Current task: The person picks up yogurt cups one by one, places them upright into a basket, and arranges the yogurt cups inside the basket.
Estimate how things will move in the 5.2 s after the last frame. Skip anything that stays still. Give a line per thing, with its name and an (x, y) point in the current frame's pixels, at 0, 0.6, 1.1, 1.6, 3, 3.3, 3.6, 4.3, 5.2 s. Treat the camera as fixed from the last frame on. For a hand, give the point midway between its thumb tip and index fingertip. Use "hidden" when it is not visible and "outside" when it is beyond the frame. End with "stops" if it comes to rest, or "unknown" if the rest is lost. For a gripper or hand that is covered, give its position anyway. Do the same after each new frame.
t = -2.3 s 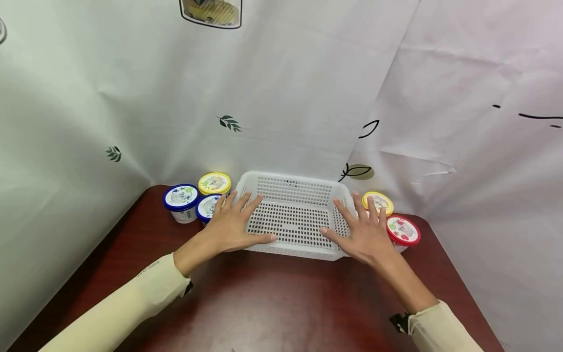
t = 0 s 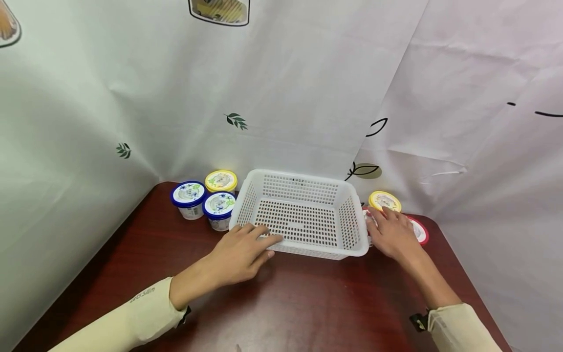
red-lidded yogurt cup: (412, 234) (412, 234) (412, 234) (406, 237) (406, 238) (408, 236) (411, 233) (411, 226) (404, 214)
right hand: (367, 215) (380, 219) (393, 222) (398, 223) (401, 226) (404, 224) (408, 221) (406, 212) (395, 204)

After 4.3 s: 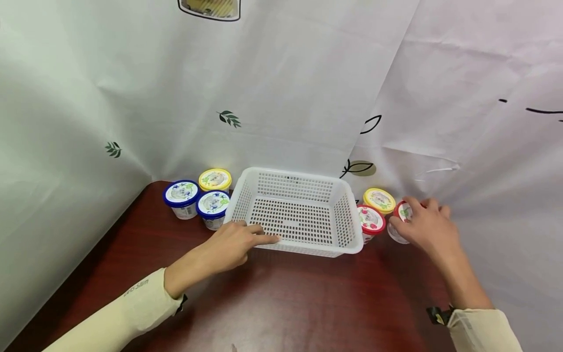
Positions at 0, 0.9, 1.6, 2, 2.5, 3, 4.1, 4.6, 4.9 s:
red-lidded yogurt cup: (406, 223) (398, 211) (387, 203) (378, 201) (364, 202) (353, 204) (336, 215) (332, 221) (329, 224)
right hand: (400, 210) (390, 201) (377, 196) (368, 195) (355, 198) (343, 201) (323, 212) (319, 217) (315, 221)

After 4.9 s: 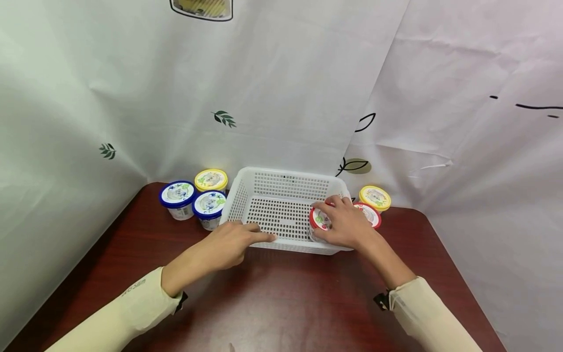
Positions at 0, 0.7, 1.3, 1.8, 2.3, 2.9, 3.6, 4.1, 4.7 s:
right hand: (311, 220) (310, 225) (310, 226) (309, 227) (310, 225) (324, 210) (349, 210) (353, 217) (353, 219)

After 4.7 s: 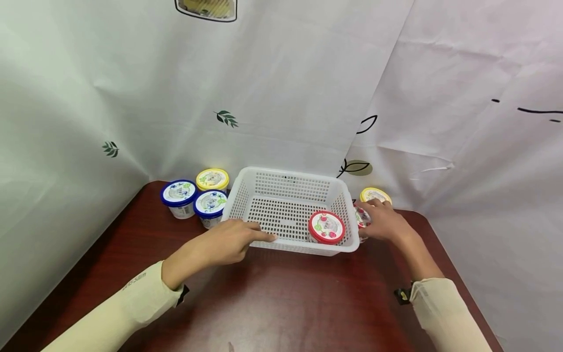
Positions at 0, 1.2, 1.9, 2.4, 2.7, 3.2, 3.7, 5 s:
red-lidded yogurt cup: (365, 222) (365, 224) (368, 227) (370, 223) (370, 218) (374, 209) (373, 201) (362, 189)
right hand: (353, 220) (351, 221) (352, 225) (358, 222) (360, 218) (367, 206) (365, 198) (352, 185)

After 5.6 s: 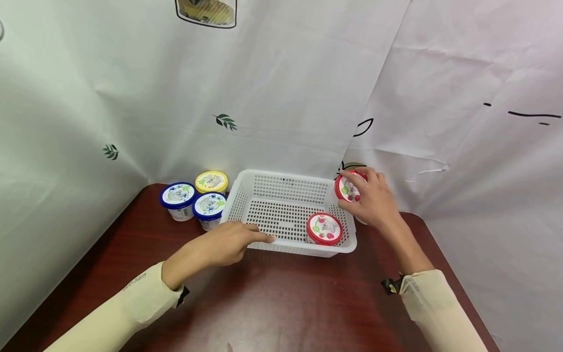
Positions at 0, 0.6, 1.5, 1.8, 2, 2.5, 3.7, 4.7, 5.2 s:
red-lidded yogurt cup: (349, 191) (342, 192) (333, 194) (330, 195) (328, 196) (325, 197) (320, 201) stops
right hand: (339, 186) (331, 188) (321, 191) (318, 191) (317, 193) (312, 194) (306, 199) (306, 197) (315, 191)

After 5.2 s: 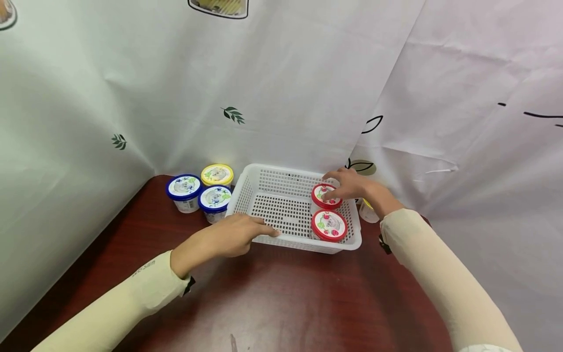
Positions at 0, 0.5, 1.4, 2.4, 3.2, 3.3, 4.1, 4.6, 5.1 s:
yellow-lidded yogurt cup: (374, 206) (374, 206) (374, 206) (375, 206) (376, 208) (375, 209) (369, 196) (371, 184) (371, 178)
right hand: (320, 187) (336, 183) (357, 192) (365, 202) (364, 205) (363, 205) (357, 191) (360, 178) (360, 172)

